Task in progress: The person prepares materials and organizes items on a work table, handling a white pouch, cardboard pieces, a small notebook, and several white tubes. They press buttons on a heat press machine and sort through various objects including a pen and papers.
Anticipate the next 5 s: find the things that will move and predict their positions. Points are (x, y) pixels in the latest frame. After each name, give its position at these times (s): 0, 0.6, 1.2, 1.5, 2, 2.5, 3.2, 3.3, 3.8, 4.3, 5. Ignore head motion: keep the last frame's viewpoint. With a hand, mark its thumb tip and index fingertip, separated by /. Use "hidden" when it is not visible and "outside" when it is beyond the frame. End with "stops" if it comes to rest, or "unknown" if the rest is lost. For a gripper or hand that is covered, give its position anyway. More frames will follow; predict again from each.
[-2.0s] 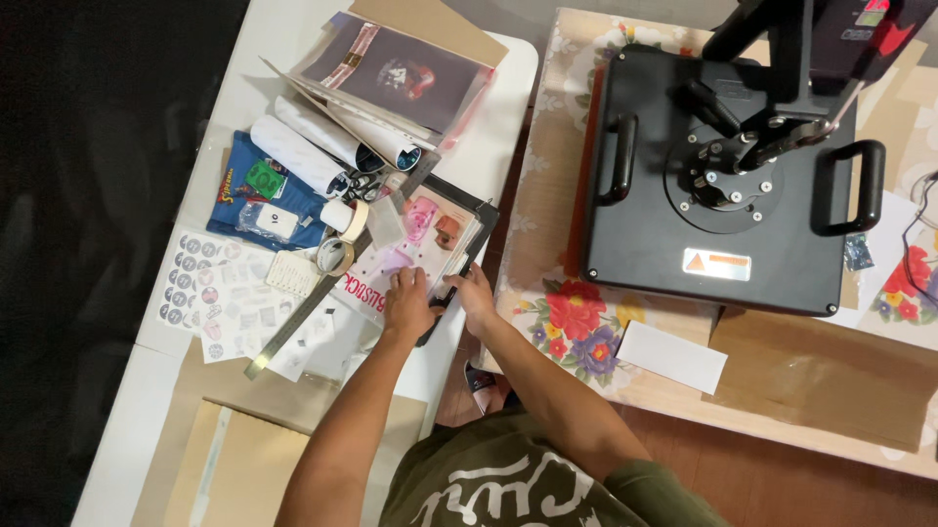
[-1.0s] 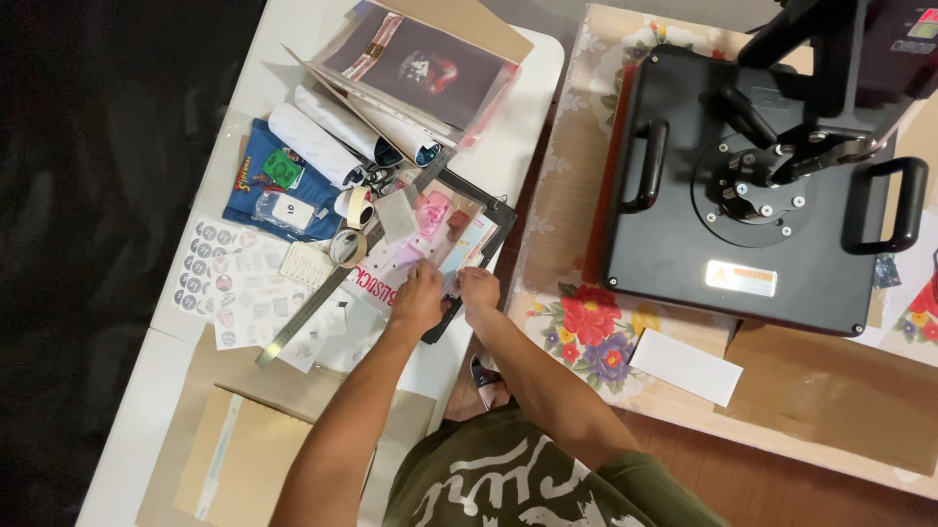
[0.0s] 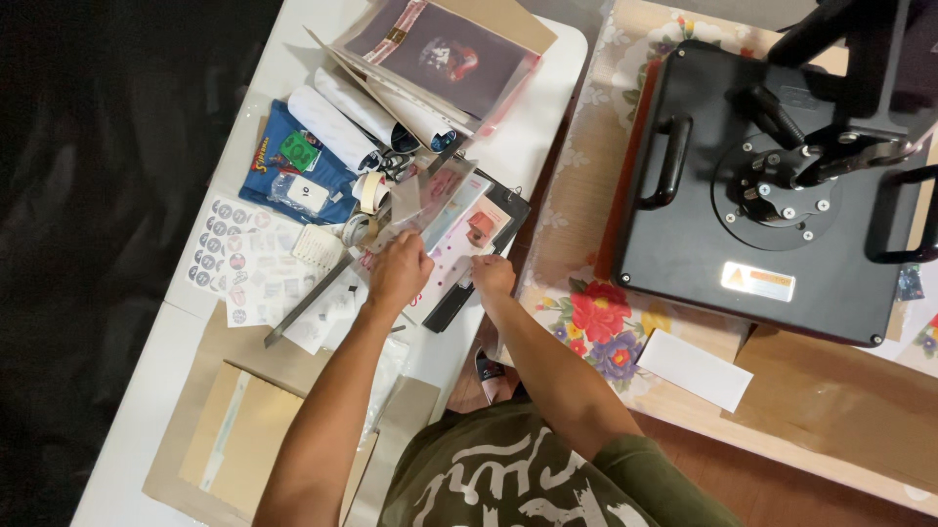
Sublistick paper pack: (432, 239) (458, 262) (447, 253) (440, 246) (434, 253) stops
blue Superman packet: (299, 170) (299, 170) (299, 170) (299, 170) (297, 176) (299, 174) (278, 191) (275, 207) (239, 243) (231, 243) (231, 243)
white paper roll: (333, 129) (333, 129) (333, 129) (333, 129) (333, 129) (333, 129) (333, 129) (333, 129) (333, 129) (321, 151) (343, 112)
left hand: (424, 256)/(418, 254) (497, 302)/(492, 294) (464, 309)/(460, 287) (437, 286)/(422, 263) (312, 191)/(286, 225) (317, 187)/(300, 217) (273, 214)/(260, 209) (264, 225)/(245, 225) (237, 260)/(185, 269) (340, 157)/(307, 174) (340, 72)/(349, 107)
right hand: (473, 260)/(474, 262) (499, 261)/(514, 273) (487, 275)/(496, 264) (479, 273)/(497, 260) (503, 278)/(521, 263) (502, 274)/(515, 259) (514, 279)/(520, 268) (517, 281)/(525, 268) (510, 286)/(519, 273) (506, 285)/(515, 272) (458, 217)/(467, 197)

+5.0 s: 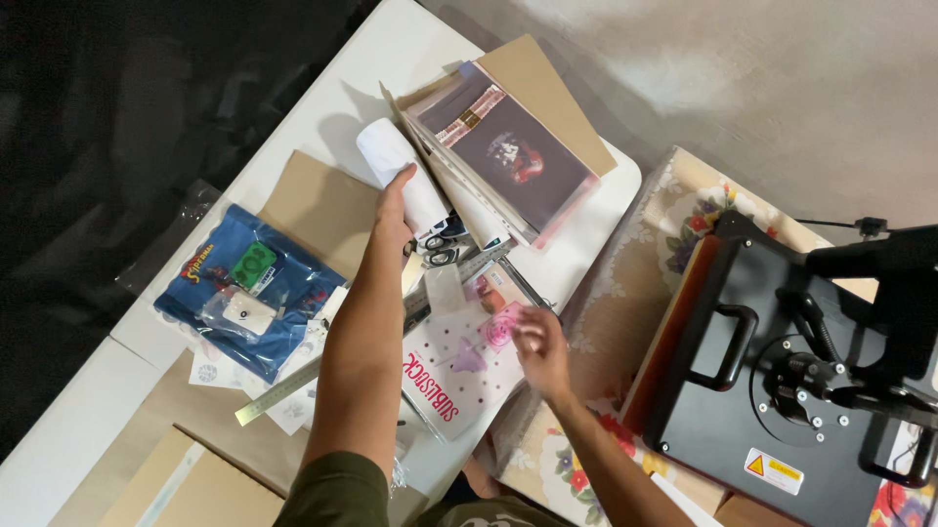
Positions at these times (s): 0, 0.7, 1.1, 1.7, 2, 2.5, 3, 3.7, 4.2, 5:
white paper roll: (405, 177) (380, 205) (365, 208) (271, 255) (323, 309) (321, 368) (237, 460) (225, 478) (203, 480) (227, 454)
white paper roll: (403, 171) (389, 164) (389, 192) (311, 228) (362, 288) (316, 334) (274, 423) (256, 440) stops
white paper roll: (478, 212) (478, 212) (459, 195) (462, 203) (450, 225) (358, 344) (286, 399) (284, 406) stops
brown card folder: (497, 141) (490, 137) (492, 139) (497, 143) (498, 146) (498, 146) (498, 146) (498, 146) (498, 146) (480, 159)
left hand: (427, 148)/(411, 172) (393, 207)/(401, 197) (378, 209)/(382, 203) (285, 268)/(291, 230) (337, 332)/(345, 302) (328, 385)/(346, 338) (260, 483)/(247, 423) (207, 480)/(196, 480) (197, 453)/(165, 473) (436, 220)/(418, 210)
right hand: (511, 326)/(523, 306) (442, 234)/(431, 213) (454, 231)/(450, 226) (463, 250)/(486, 217) (460, 269)/(476, 231) (385, 381)/(393, 326) (327, 413)/(326, 384) (435, 351)/(430, 334) (476, 282)/(484, 252) (519, 204)/(509, 191)

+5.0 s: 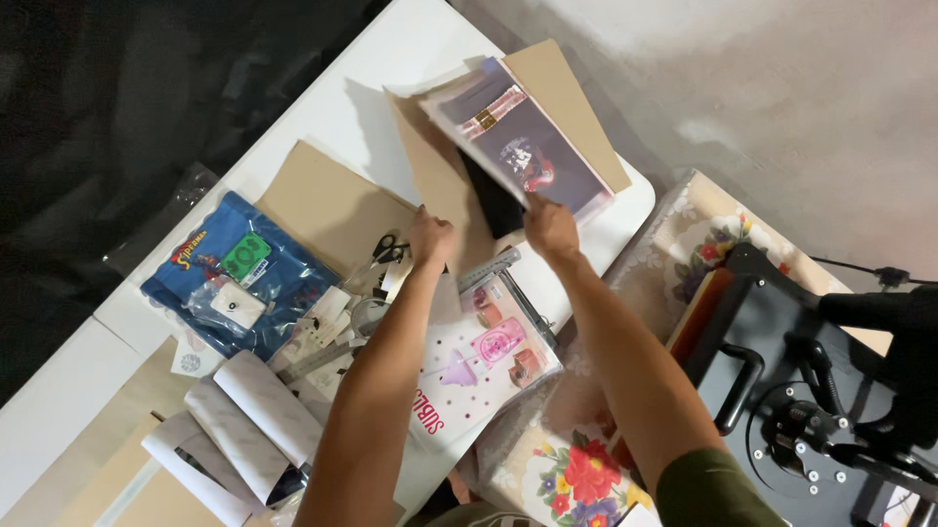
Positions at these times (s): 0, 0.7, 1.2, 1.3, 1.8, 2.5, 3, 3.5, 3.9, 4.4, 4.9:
clear-sleeve file with red back: (516, 146) (529, 115) (545, 122) (545, 123) (536, 142) stops
black pencil pouch with blue zipper: hidden (487, 189) (476, 173) (476, 175) (444, 177) (460, 199) (463, 193) (464, 196) stops
blue pen: hidden (537, 207) (537, 207) (537, 207) hidden hidden hidden hidden (527, 238) (473, 167) (474, 181)
left hand: (440, 218)/(422, 205) (450, 223)/(437, 181) (530, 213)/(535, 200) (522, 211)/(525, 205) (485, 225)/(500, 199) (445, 203)/(458, 190) (471, 187)/(471, 184) (477, 198)/(473, 163) (469, 208)/(469, 173) (463, 213)/(457, 167) (468, 183)/(464, 161)
right hand: (527, 210)/(517, 195) (573, 177)/(567, 173) (568, 184)/(564, 180) (564, 185)/(562, 180) (529, 211)/(525, 195) (497, 239)/(504, 223) (503, 236)/(514, 225) (509, 231)/(516, 225) (541, 268)/(551, 261) (498, 209)/(502, 208) (489, 215)/(496, 205)

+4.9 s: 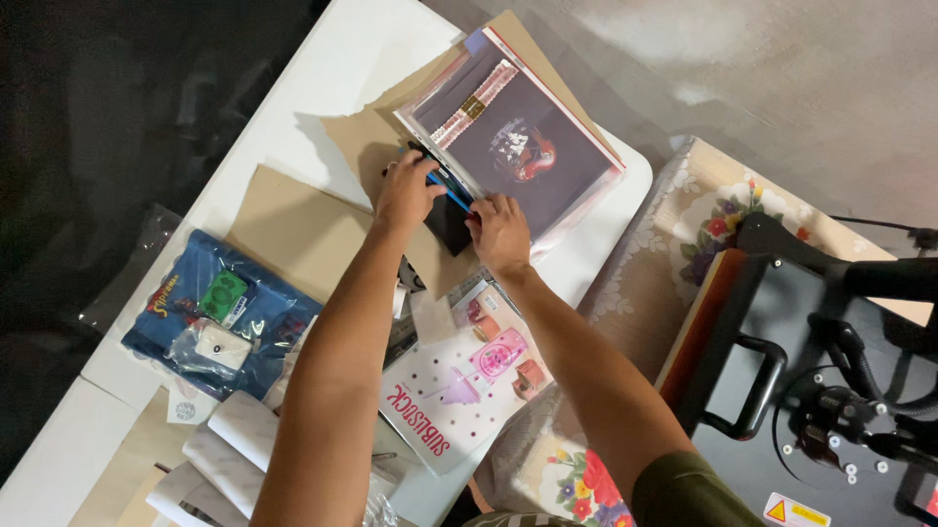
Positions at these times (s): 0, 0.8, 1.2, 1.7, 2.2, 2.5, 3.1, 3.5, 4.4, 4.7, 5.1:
black pencil pouch with blue zipper: (441, 212) (443, 218) (443, 222) (440, 221) (436, 219) (436, 220) (431, 211) (430, 213) (436, 211) (432, 210) (420, 198)
blue pen: (447, 190) (455, 211) (459, 224) (440, 192) (435, 189) (435, 189) (435, 189) (435, 189) (439, 189) (432, 186) (411, 168)
left hand: (444, 189)/(437, 167) (446, 197)/(444, 190) (455, 220)/(450, 217) (450, 230)/(453, 221) (443, 235)/(450, 215) (440, 239)/(450, 216) (464, 271)/(459, 237) (460, 268)/(476, 247) (481, 234)/(476, 240) (470, 226)/(467, 234) (458, 205)/(454, 212)
right hand: (468, 223)/(474, 211) (459, 242)/(476, 238) (461, 251)/(475, 244) (463, 252)/(471, 236) (476, 254)/(457, 205) (471, 254)/(455, 210) (471, 262)/(475, 240) (474, 259)/(482, 254) (470, 243)/(481, 234) (472, 243)/(479, 243) (464, 229)/(479, 216)

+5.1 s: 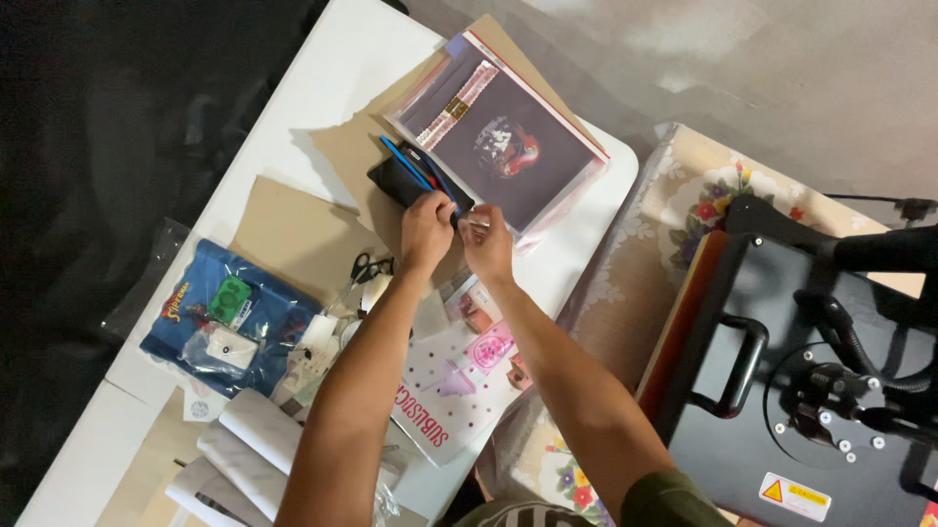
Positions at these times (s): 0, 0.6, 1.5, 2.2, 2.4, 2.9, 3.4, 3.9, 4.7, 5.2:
black pencil pouch with blue zipper: (415, 192) (417, 194) (448, 212) (447, 211) (448, 212) (448, 210) (447, 216) (443, 222) (415, 181) (403, 180)
left hand: (453, 197)/(449, 205) (453, 205)/(449, 212) (437, 180)/(433, 180) (427, 171)/(422, 175) (428, 169)/(424, 177) (424, 166)/(421, 174) (425, 177)/(418, 180) (433, 176)/(418, 170) (410, 176)/(385, 158) (398, 246)/(367, 256)
right hand: (460, 220)/(474, 207) (462, 231)/(470, 221) (468, 229)/(481, 221) (472, 230)/(480, 227) (473, 230)/(480, 227) (472, 231)/(480, 230) (467, 232)/(480, 225) (465, 245)/(477, 228) (571, 494)/(573, 485) outside

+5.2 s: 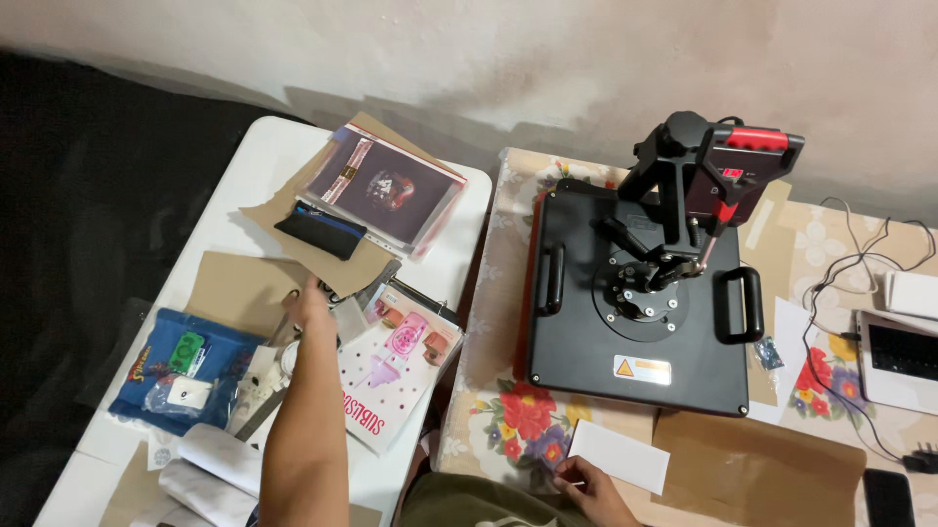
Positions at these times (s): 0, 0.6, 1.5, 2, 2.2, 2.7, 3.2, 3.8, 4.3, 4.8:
flat white pouch: (620, 457) (620, 457) (620, 457) (608, 452) (600, 447) (599, 450) (620, 485) outside outside outside
left hand: (313, 271)/(295, 289) (487, 453)/(486, 452) outside outside/(519, 521) outside/(553, 517) (585, 505)/(574, 498) (613, 487)/(607, 469) outside/(687, 458) outside/(728, 480) outside/(735, 480)
right hand: (554, 479)/(555, 475) (579, 485)/(588, 499) outside (620, 485)/(635, 443) (615, 485)/(618, 434) (623, 489)/(620, 440) (657, 496)/(646, 491) outside outside outside

